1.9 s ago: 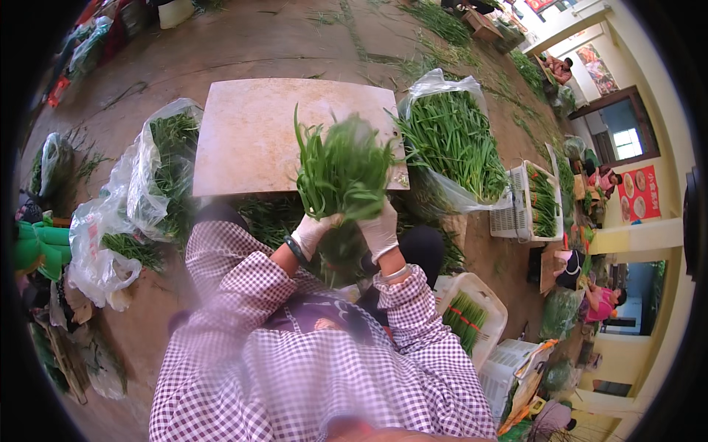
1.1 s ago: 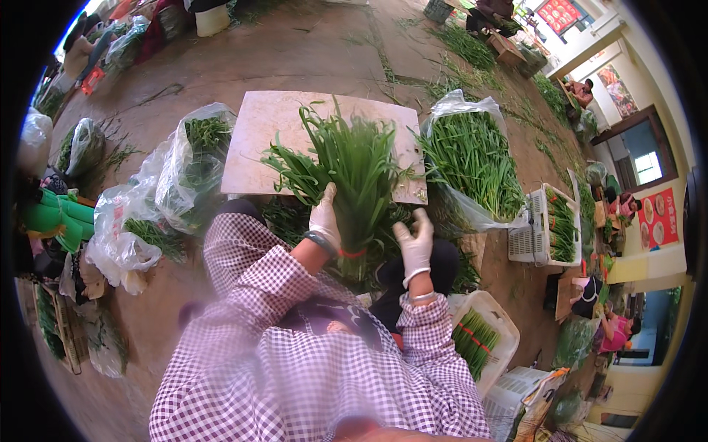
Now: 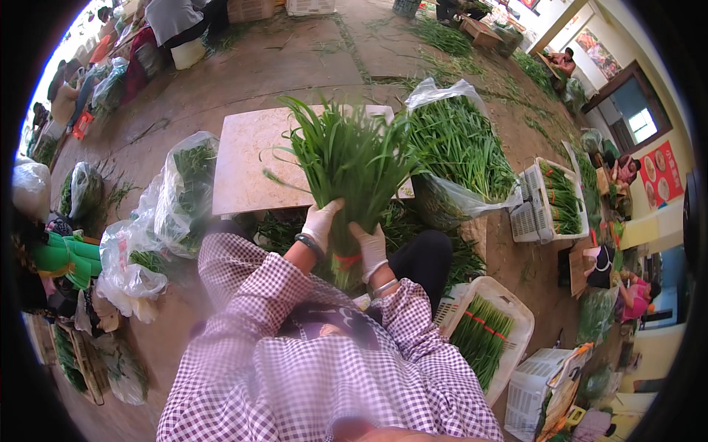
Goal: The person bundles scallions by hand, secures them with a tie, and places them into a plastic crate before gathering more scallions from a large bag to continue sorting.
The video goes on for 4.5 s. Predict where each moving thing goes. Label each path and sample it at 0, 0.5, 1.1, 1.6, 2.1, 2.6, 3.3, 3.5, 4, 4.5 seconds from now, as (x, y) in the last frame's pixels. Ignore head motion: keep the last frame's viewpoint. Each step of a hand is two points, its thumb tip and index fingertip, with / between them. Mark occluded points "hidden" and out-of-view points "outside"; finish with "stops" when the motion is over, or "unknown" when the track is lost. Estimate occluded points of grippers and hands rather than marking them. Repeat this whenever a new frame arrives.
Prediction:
scallion bundle with red tie: (348, 193) (351, 199) (351, 203) (338, 216) (352, 221) (366, 229) (294, 203) (293, 207) (306, 201) (340, 192)
left hand: (341, 201)/(343, 196) (335, 208)/(340, 205) (344, 212)/(343, 204) (314, 200)/(329, 202) (316, 206)/(348, 226) (370, 258)/(368, 212) (254, 179)/(278, 171) (249, 178)/(269, 167) (256, 165)/(279, 157) (324, 150)/(328, 146)
right hand: (352, 225)/(356, 214) (359, 228)/(359, 219) (356, 231)/(367, 220) (385, 224)/(388, 206) (358, 227)/(371, 202) (367, 223)/(374, 186) (377, 285)/(376, 265) (394, 296)/(389, 291) (424, 303)/(422, 308) (420, 297)/(421, 297)

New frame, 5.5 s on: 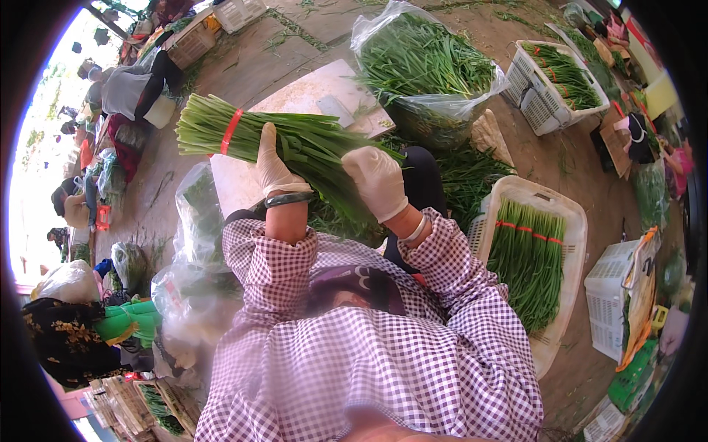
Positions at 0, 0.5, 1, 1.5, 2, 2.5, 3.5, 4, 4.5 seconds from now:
scallion bundle with red tie: (293, 146) (285, 158) (325, 144) (470, 188) (519, 221) (552, 194) (487, 314) (483, 293) (492, 289)
left hand: (275, 122)/(273, 121) (237, 136)/(252, 131) (248, 119)/(272, 110) (448, 153)/(454, 145) (514, 229)/(540, 214) (511, 228)/(546, 226) (447, 211)/(457, 192) (446, 213)/(456, 193) (454, 219)/(462, 200)
right hand: (349, 164)/(351, 163) (366, 238)/(368, 229) (443, 205)/(450, 205) (472, 189)/(497, 126) (558, 240)/(530, 247) (537, 265)/(544, 238) (459, 345)/(482, 323) (444, 335)/(469, 329) (454, 295)/(455, 297)

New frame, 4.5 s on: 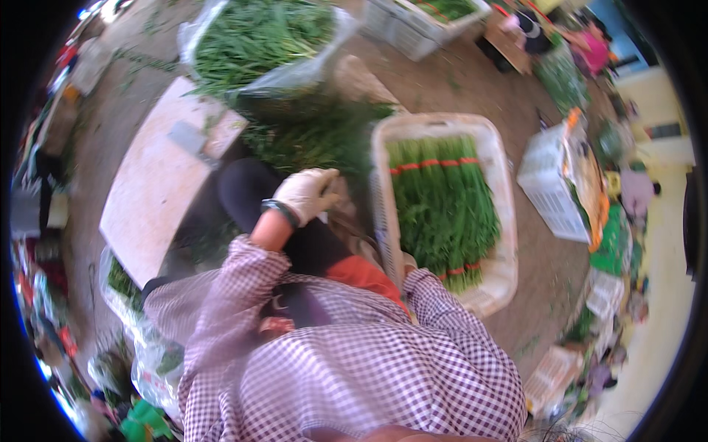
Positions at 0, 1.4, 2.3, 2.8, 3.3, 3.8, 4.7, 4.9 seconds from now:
loose untied bunch of scallions: hidden hidden (252, 54) (265, 60) (259, 67) (245, 61) (246, 68) (242, 67)
left hand: (334, 198)/(335, 174) (277, 96)/(269, 74) (272, 64)/(273, 83) (273, 79)/(275, 86) (266, 74)/(276, 77) (267, 69)/(274, 71) (256, 79)/(260, 86) (268, 78)/(271, 85)
right hand: (381, 261)/(384, 261) (296, 69)/(307, 41) (283, 80)/(286, 74) (294, 69)/(313, 57) (295, 82)/(310, 60) (282, 83)/(290, 71) (291, 77)/(294, 77) (283, 82)/(286, 81)

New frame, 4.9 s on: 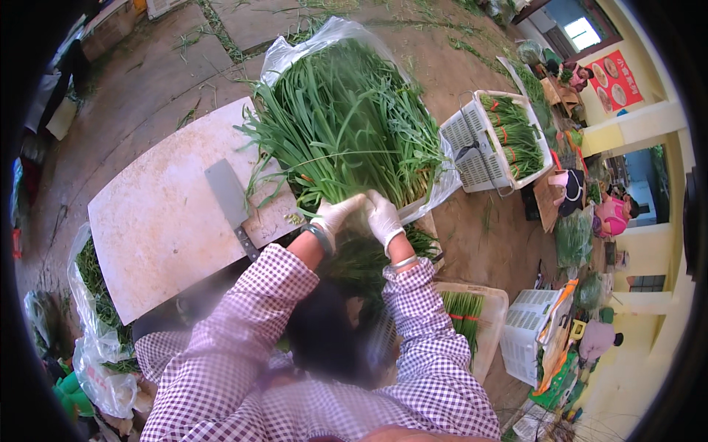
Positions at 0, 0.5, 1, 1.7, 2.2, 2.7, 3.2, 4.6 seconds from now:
loose untied bunch of scallions: (332, 149) (324, 156) (321, 156) (315, 161) (313, 154) (305, 158) (233, 170) (168, 243)
left hand: (358, 193)/(354, 196) (345, 199)/(342, 196) (346, 198)/(345, 199) (344, 200)/(346, 203) (338, 201)/(341, 204) (319, 205)/(324, 208) (228, 228)/(245, 225) (199, 285)/(212, 284)
right hand: (366, 199)/(367, 193) (371, 196)/(374, 188) (360, 204)/(361, 203) (373, 185)/(382, 144) (369, 181)/(376, 143) (367, 186)/(377, 145) (368, 184)/(380, 145) (469, 100)/(459, 105)

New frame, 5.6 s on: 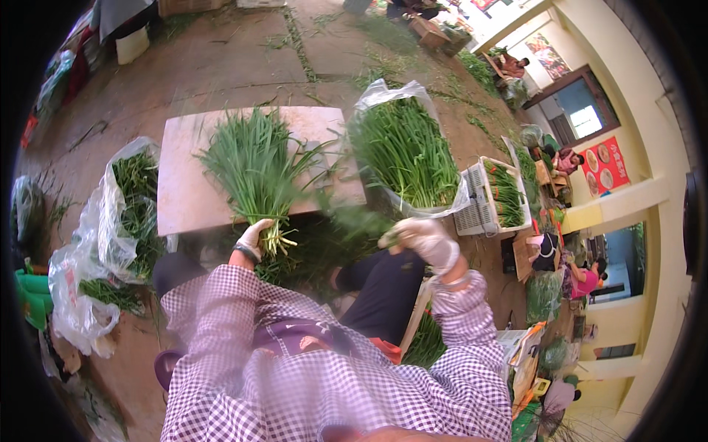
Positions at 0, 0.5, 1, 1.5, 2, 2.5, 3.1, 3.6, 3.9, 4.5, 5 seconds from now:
loose untied bunch of scallions: (258, 179) (261, 180) (251, 187) (274, 196) (276, 206) (282, 205) (307, 194) (304, 194) (266, 199) (281, 122) (268, 108)
left hand: (269, 220)/(274, 221) (267, 219)/(274, 221) (269, 226)/(274, 228) (303, 253)/(289, 245) (250, 228)/(254, 236) (234, 235)/(242, 230) (244, 231)/(245, 230) (286, 216)/(290, 212) (273, 213)/(279, 209) (284, 161)/(279, 135) (275, 132)/(261, 80)
right hand: (401, 237)/(390, 237) (336, 280)/(337, 274) (301, 229)/(302, 229) (277, 224)/(276, 226) (289, 225)/(278, 228) (298, 222)/(285, 225) (323, 211)/(313, 213) (313, 222)/(303, 221) (280, 257)/(283, 234) (271, 166)/(274, 132) (280, 120)/(274, 98)

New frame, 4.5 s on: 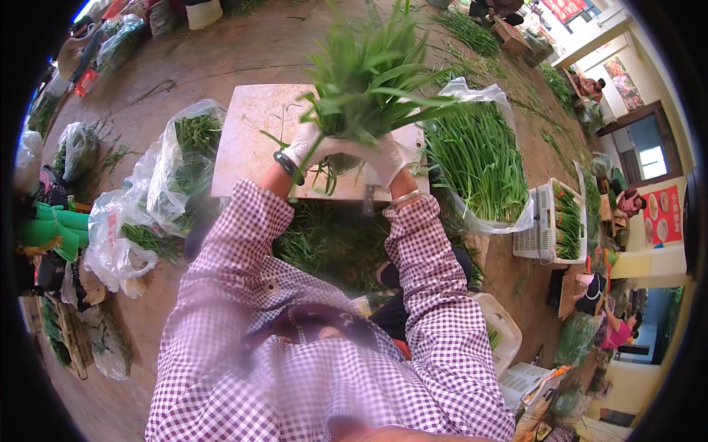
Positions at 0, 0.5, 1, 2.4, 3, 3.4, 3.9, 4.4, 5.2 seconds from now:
loose untied bunch of scallions: (356, 105) (344, 89) (348, 100) (367, 124) (384, 193) (394, 206) (400, 204) (434, 202) (419, 205)
left hand: (354, 145)/(353, 118) (348, 114)/(339, 59) (363, 99)/(366, 77) (291, 197)/(293, 188) (271, 198)/(304, 199) (310, 223)/(322, 209) (303, 227)/(320, 218) (299, 246)/(296, 241) (319, 225)/(327, 226)
right hand: (339, 147)/(348, 114) (355, 102)/(351, 80) (334, 79)/(344, 57) (376, 75)/(379, 74) (476, 128)/(467, 128) (475, 143)/(467, 141) (490, 145)/(480, 142) (517, 154)/(506, 150) (503, 153)/(490, 152)

